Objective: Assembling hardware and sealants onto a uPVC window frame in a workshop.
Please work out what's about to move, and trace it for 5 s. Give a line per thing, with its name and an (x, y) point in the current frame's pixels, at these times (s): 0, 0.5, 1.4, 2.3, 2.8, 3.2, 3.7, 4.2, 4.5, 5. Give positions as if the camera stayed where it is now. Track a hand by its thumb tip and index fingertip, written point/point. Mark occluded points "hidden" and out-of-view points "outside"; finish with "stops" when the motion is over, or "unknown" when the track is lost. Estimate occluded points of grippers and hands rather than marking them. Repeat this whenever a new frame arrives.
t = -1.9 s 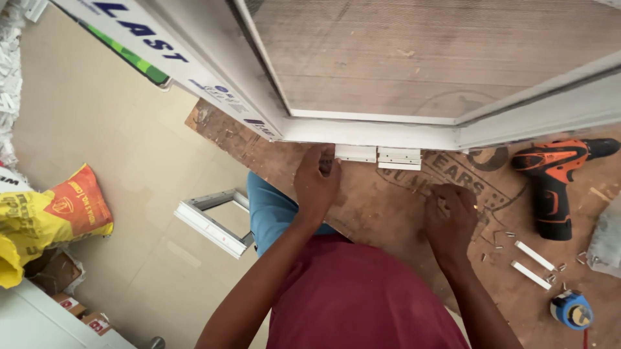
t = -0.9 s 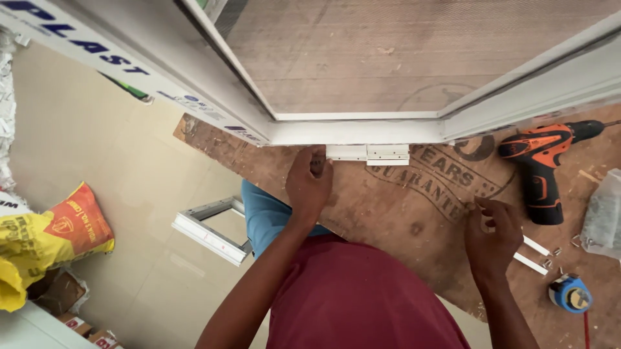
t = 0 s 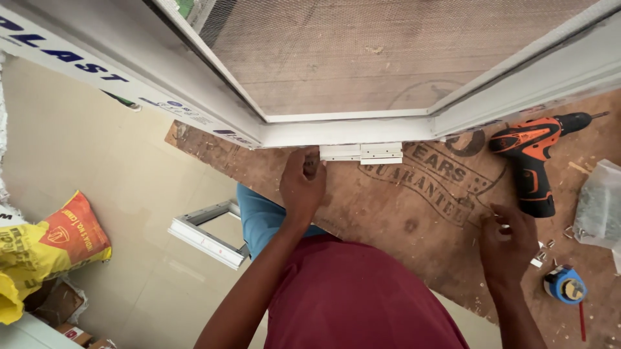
white plastic strip: (519, 234) (519, 234) (338, 179) (339, 164) (340, 164) (341, 164) (342, 162) (338, 161) stops
left hand: (324, 163)/(314, 150) (327, 166)/(315, 156) (322, 185)/(321, 177) (330, 173)/(333, 166) (331, 172)/(335, 165) (332, 170)/(332, 164) (333, 169)/(332, 163) (334, 167)/(325, 152) stops
right hand: (492, 217)/(495, 209) (527, 240)/(530, 232) (345, 197)/(339, 183) (360, 186)/(357, 175) (380, 175)/(393, 165) (379, 166)/(406, 148) (378, 165)/(404, 147) stops

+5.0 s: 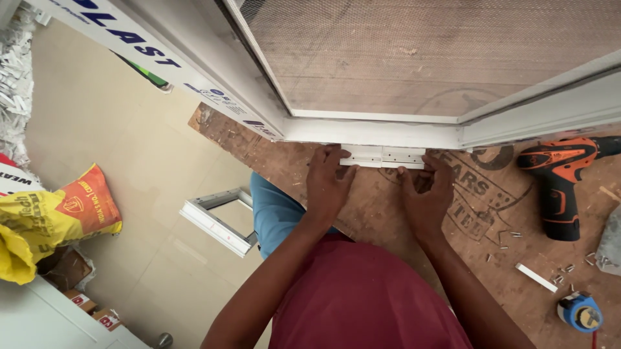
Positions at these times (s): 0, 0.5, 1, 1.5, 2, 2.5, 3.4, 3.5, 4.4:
bunch of white plastic strips: (362, 153) (363, 153) (364, 154) (366, 159) (382, 170) (387, 178) (389, 184) (390, 186) hidden
bunch of white plastic strips: (403, 157) (403, 157) (404, 158) (403, 162) (419, 173) (422, 179) (423, 189) (423, 191) (443, 212)
white plastic strip: (361, 163) (362, 163) (362, 164) (366, 168) (380, 155) (390, 164) (393, 172) (394, 174) hidden
left hand: (356, 168)/(348, 153) (357, 168)/(350, 154) (357, 169)/(351, 157) (359, 175)/(356, 157) (369, 185)/(370, 167) (380, 193)/(379, 163) (380, 198)/(382, 169) (381, 200)/(384, 170) outside
right hand: (400, 170)/(424, 157) (398, 170)/(420, 158) (398, 172)/(421, 158) (401, 175)/(417, 158) (413, 187)/(428, 174) (415, 194)/(439, 178) (416, 196)/(435, 183) (412, 197)/(432, 183) (404, 210)/(412, 200)

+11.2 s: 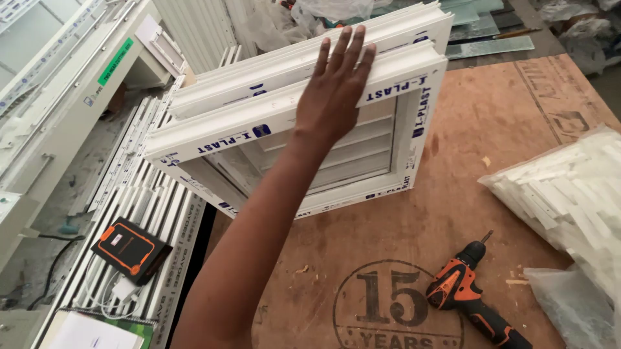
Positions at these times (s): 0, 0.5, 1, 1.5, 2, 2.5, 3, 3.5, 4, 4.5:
white uPVC window frame with mesh: (315, 141) (327, 169) (300, 186) (130, 297) (156, 313) (168, 313) (122, 345) stops
left hand: (343, 89)/(369, 41) (384, 144)/(401, 97) (234, 169)/(189, 128) outside outside outside outside outside outside outside

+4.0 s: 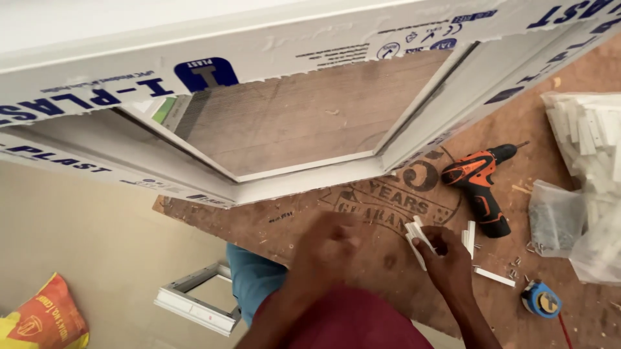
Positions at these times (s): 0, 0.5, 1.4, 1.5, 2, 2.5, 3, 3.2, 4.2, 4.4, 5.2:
white plastic strip: hidden (376, 233) (362, 169) (362, 171) (368, 175) (368, 171) (368, 170) (367, 170) (364, 174) (361, 172) (366, 169)
left hand: (353, 241)/(352, 221) (358, 243)/(363, 237) (347, 184)/(352, 171) (347, 183)/(351, 168) (352, 189)/(356, 173) (355, 185)/(358, 177) (350, 188)/(357, 178) (354, 187)/(358, 179) (357, 185)/(359, 181) (355, 187)/(354, 181) (353, 185)/(358, 176)
right hand: (417, 241)/(425, 231) (385, 240)/(384, 226) (361, 194)/(380, 161) (363, 195)/(379, 167) (361, 188)/(371, 184) (364, 185)/(374, 169) (362, 194)/(382, 166) (359, 194)/(381, 167) (361, 200)/(371, 175) (361, 200)/(370, 173) (358, 198)/(383, 166)

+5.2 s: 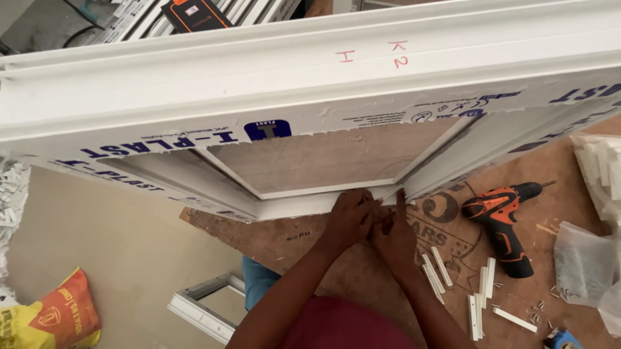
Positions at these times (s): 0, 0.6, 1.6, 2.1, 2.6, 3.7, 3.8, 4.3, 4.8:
right hand: (378, 222)/(404, 192) (386, 221)/(404, 200) (381, 228)/(404, 190) (402, 280)/(425, 249) (472, 292)/(487, 274) (527, 302)/(525, 287) (517, 294)/(515, 282) (535, 295)/(546, 283) (528, 285)/(534, 281)

